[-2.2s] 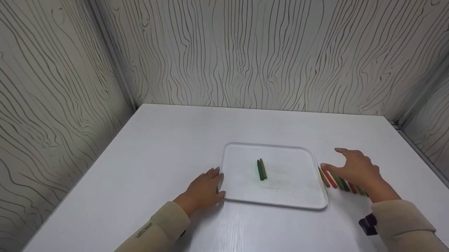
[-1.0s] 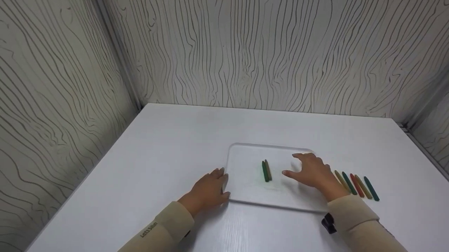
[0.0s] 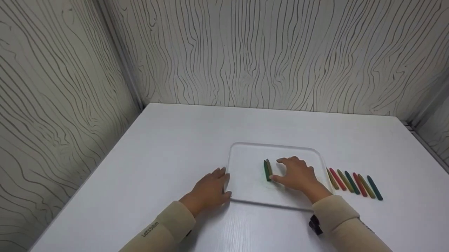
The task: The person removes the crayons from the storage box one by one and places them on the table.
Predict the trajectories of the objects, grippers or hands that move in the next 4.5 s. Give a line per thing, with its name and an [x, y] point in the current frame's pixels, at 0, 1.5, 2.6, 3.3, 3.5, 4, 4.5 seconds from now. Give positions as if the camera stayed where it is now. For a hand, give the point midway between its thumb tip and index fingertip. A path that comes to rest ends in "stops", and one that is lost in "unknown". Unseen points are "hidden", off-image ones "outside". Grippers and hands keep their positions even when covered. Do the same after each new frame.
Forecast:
olive brown crayon: [270, 169] [269, 168] [298, 157] [342, 160] [350, 162] [375, 175] [382, 185]
right hand: [279, 175] [278, 179] [307, 170] [351, 172] [358, 175] [385, 187] [390, 196]

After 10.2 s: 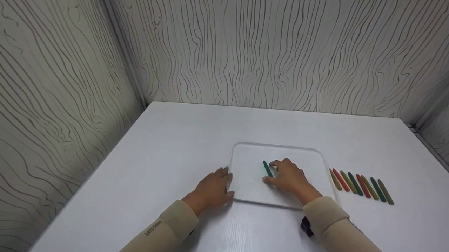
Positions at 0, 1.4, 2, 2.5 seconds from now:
green crayon: [268, 170] [275, 160] [304, 155] [333, 161]
right hand: [273, 178] [282, 168] [310, 164] [336, 170]

